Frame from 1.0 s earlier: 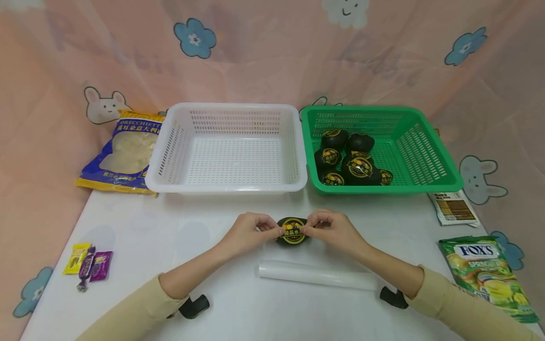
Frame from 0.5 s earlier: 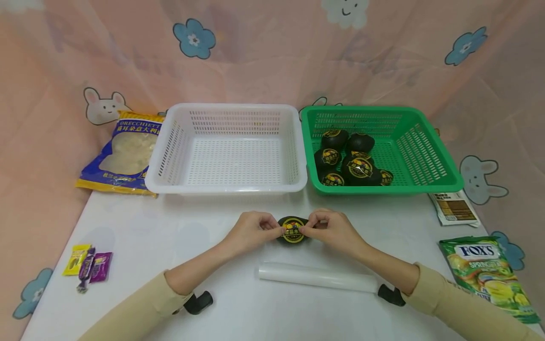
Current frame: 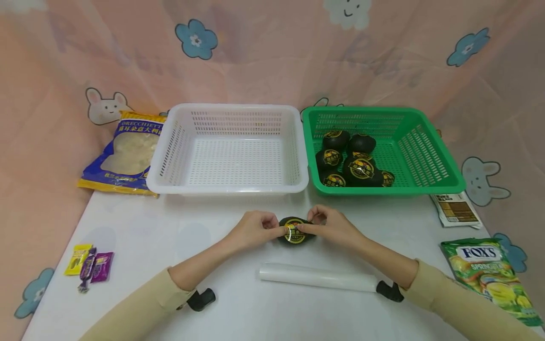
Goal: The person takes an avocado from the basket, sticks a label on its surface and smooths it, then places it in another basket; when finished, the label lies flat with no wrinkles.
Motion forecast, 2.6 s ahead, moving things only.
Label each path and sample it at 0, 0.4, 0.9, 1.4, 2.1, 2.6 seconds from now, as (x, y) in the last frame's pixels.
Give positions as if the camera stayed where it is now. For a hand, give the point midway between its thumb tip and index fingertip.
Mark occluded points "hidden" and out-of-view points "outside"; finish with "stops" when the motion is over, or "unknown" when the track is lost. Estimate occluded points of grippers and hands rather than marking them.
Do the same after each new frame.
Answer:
dark avocado with a black and yellow label: (295, 231) (297, 233) (296, 231) (296, 232) (312, 220) (339, 144)
left hand: (283, 234) (284, 235) (294, 233) (298, 238) (315, 220) (346, 144)
right hand: (305, 225) (300, 223) (299, 225) (298, 227) (358, 194) (358, 196)

